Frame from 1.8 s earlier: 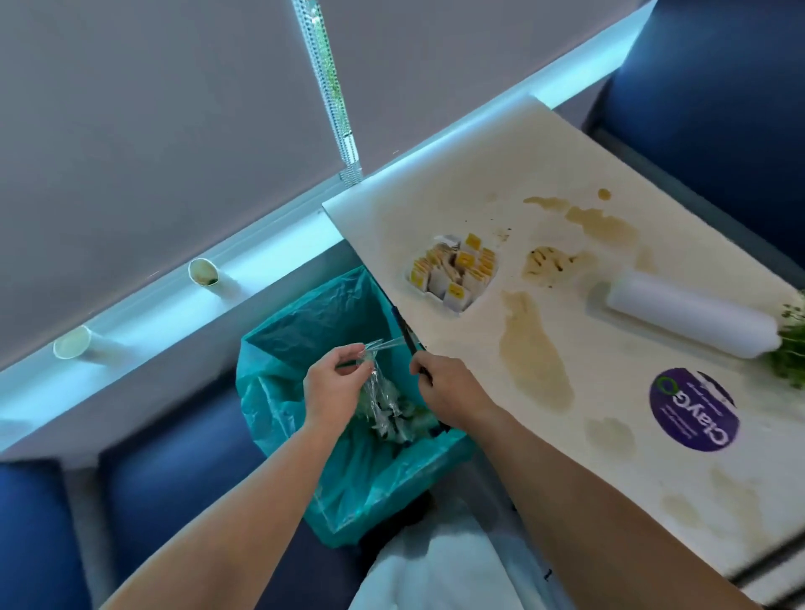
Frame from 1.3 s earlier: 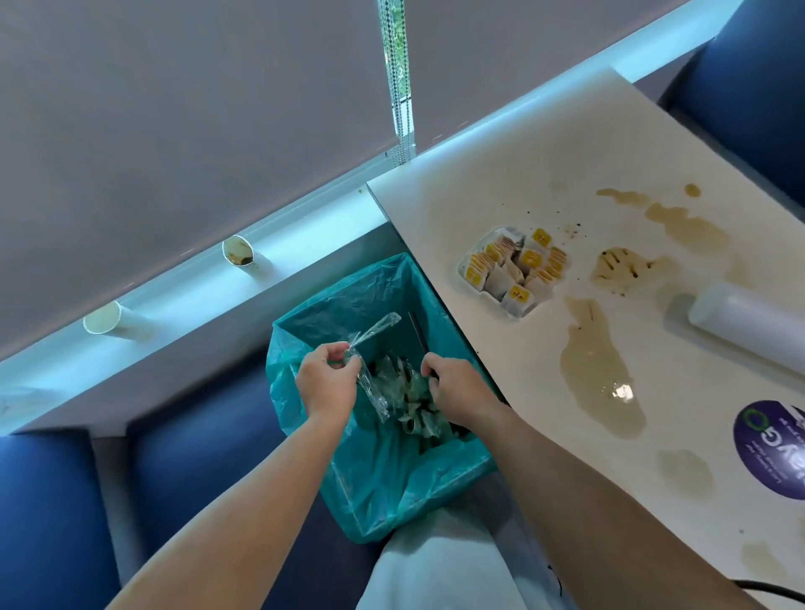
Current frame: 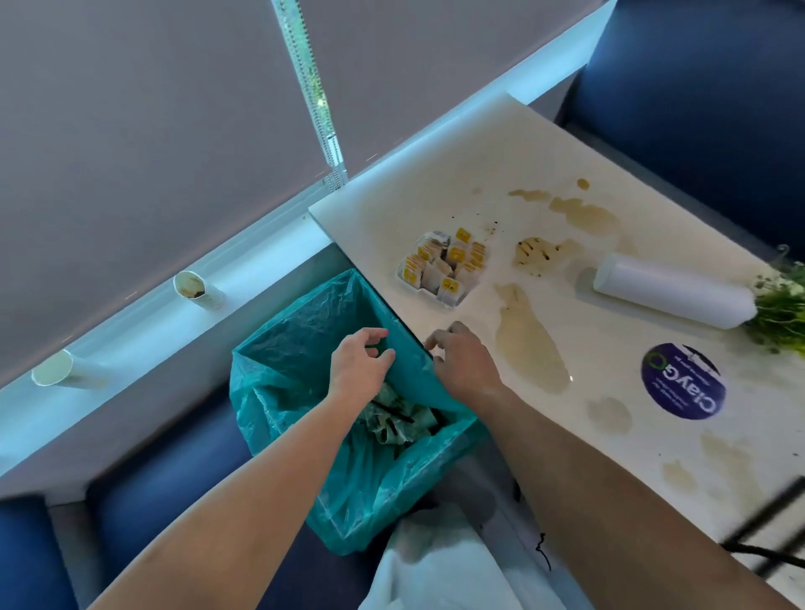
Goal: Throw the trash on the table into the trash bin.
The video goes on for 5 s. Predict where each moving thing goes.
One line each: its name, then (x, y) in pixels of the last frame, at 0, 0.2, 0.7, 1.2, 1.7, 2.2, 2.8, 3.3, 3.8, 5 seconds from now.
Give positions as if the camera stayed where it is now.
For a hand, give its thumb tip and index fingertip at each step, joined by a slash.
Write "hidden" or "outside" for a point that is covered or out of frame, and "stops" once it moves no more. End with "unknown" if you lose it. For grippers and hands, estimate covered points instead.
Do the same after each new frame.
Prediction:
black straw: (762, 532) (762, 532) (762, 532) (762, 532) (762, 532) (766, 534) (789, 518) outside outside (636, 426)
black straw: outside outside outside outside outside outside outside outside outside (691, 422)
left hand: (392, 348)/(386, 328) (444, 348)/(440, 328) (660, 425)/(655, 398) (786, 525)/(786, 496) (785, 525)/(785, 499) (786, 522)/(793, 504) (801, 519)/(800, 494) outside outside (647, 391)/(634, 373)
right hand: (437, 356)/(426, 347) (493, 360)/(486, 357) (732, 452)/(721, 435) outside outside outside outside outside outside (693, 425)/(702, 434)

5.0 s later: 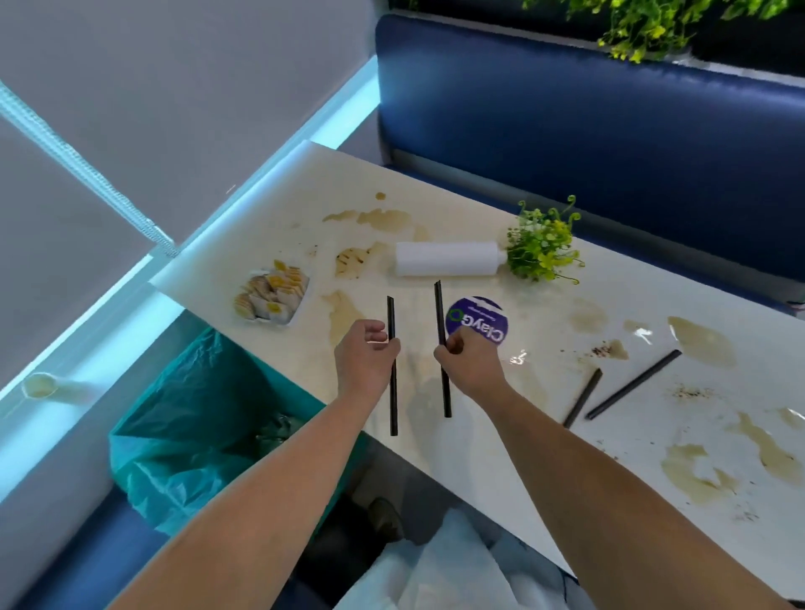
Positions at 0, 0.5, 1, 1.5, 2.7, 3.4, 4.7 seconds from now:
black straw: (392, 366) (267, 393) (211, 423) (202, 452) hidden hidden hidden
black straw: (443, 348) (308, 378) (248, 407) (226, 426) hidden hidden hidden
left hand: (396, 337)/(384, 327) (268, 367)/(258, 362) (204, 399)/(193, 399) (187, 413)/(175, 416) (359, 345)/(347, 337) (533, 406)/(516, 385) (571, 402)/(567, 384)
right hand: (440, 351)/(450, 354) (303, 375)/(310, 374) (238, 402)/(246, 400) (231, 402)/(243, 389) (426, 347)/(433, 332) (588, 406)/(591, 391) (635, 390)/(634, 366)

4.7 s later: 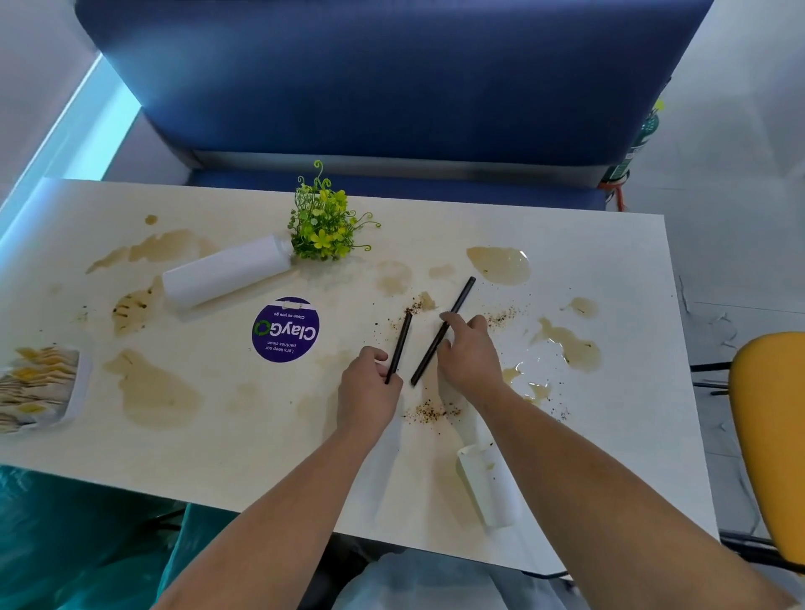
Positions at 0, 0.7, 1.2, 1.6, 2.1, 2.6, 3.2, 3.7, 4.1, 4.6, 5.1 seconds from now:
black straw: (391, 371) (383, 351) (382, 352) (371, 355) (299, 385) (148, 453) (15, 557) outside hidden hidden hidden
black straw: (443, 331) (447, 332) (455, 330) (435, 324) (367, 352) (219, 405) (81, 497) (55, 532) hidden hidden hidden
left hand: (393, 375)/(385, 359) (388, 351)/(380, 335) (385, 352)/(375, 332) (374, 350)/(360, 333) (302, 379)/(286, 365) (143, 444)/(123, 435) (3, 549)/outside outside outside outside (127, 417)/(123, 408)
right hand: (449, 338)/(447, 313) (448, 326)/(446, 327) (456, 329)/(456, 314) (436, 325)/(447, 305) (362, 353)/(371, 335) (201, 411)/(210, 393) (54, 510)/(56, 496) (14, 550)/(26, 521) (16, 532)/(25, 503) (68, 440)/(65, 414) (219, 386)/(227, 353)

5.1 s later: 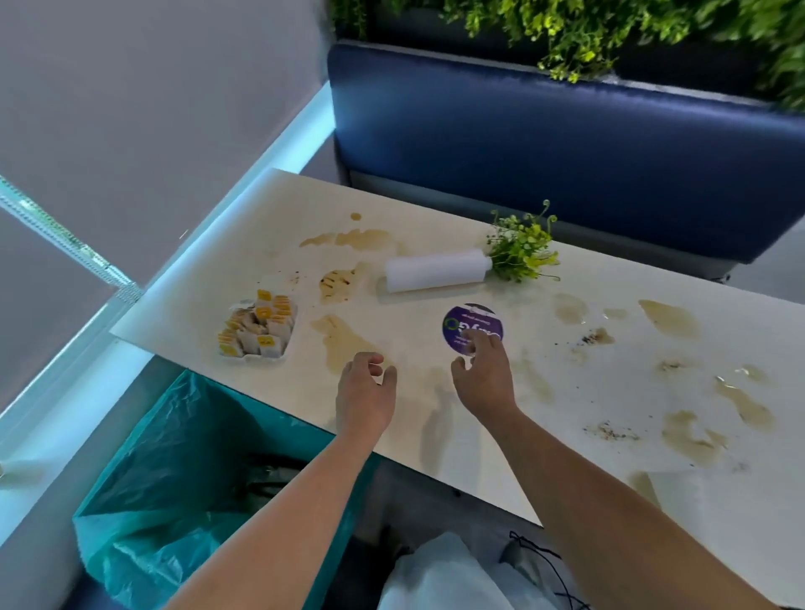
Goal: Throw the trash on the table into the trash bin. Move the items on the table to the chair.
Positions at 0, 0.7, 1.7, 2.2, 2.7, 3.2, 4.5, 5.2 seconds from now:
white paper cup: (679, 501) hidden (648, 485) (600, 413) (442, 371) (303, 424) (336, 470) (336, 470)
left hand: (388, 364)/(380, 357) (580, 410)/(568, 399) (714, 488)/(682, 460) (660, 413)/(633, 383) (461, 359)/(438, 340) (275, 409)/(256, 407) (232, 407)/(208, 401) (205, 329)/(197, 321)
right hand: (460, 360)/(465, 335) (650, 417)/(654, 389) (730, 496)/(726, 480) (679, 422)/(684, 393) (479, 365)/(486, 345) (297, 414)/(303, 395) (296, 380)/(294, 368) (312, 326)/(315, 318)

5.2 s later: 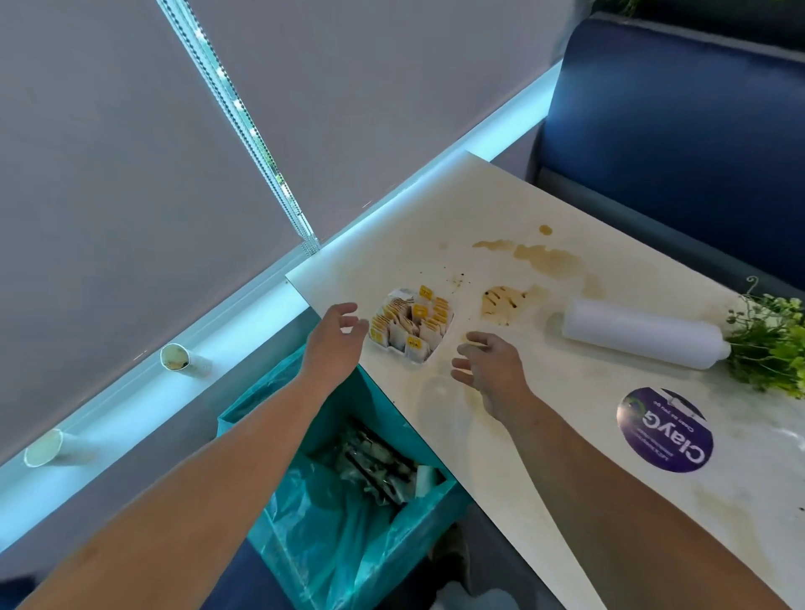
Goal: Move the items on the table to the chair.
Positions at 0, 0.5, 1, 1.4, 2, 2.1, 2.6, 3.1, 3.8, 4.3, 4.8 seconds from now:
tray of tea bags: (410, 323) (408, 328) (411, 330) (424, 323) (488, 306) (513, 304) (732, 360) outside outside hidden outside
left hand: (363, 317)/(357, 305) (366, 299)/(369, 305) (370, 309)/(382, 310) (383, 311)/(390, 307) (445, 296)/(444, 287) (465, 294)/(466, 284) (660, 334)/(669, 322) outside outside outside outside
right hand: (462, 348)/(466, 338) (449, 339)/(452, 333) (445, 335)/(444, 332) (463, 338)/(463, 326) (536, 330)/(538, 311) (564, 331)/(567, 310) outside outside outside unknown

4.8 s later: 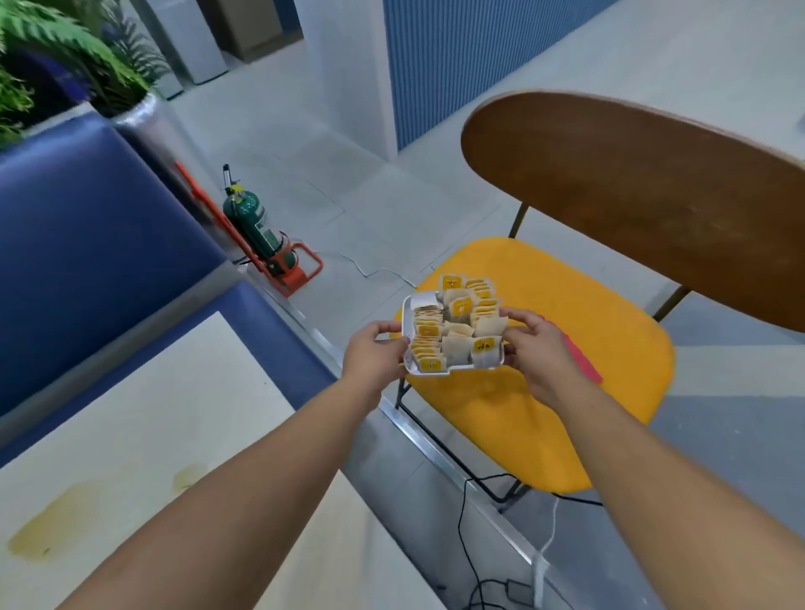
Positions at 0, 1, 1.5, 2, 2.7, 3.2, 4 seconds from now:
tray of tea bags: (454, 330) (468, 303) (470, 298) (479, 302) (479, 302) (479, 302) hidden
left hand: (407, 342)/(403, 329) (435, 318)/(430, 307) (440, 325)/(438, 323) (427, 320)/(417, 311) (270, 346)/(252, 310) outside outside
right hand: (497, 329)/(497, 313) (514, 302)/(501, 283) (503, 295)/(493, 275) (536, 297)/(529, 271) (399, 297)/(403, 261) outside outside

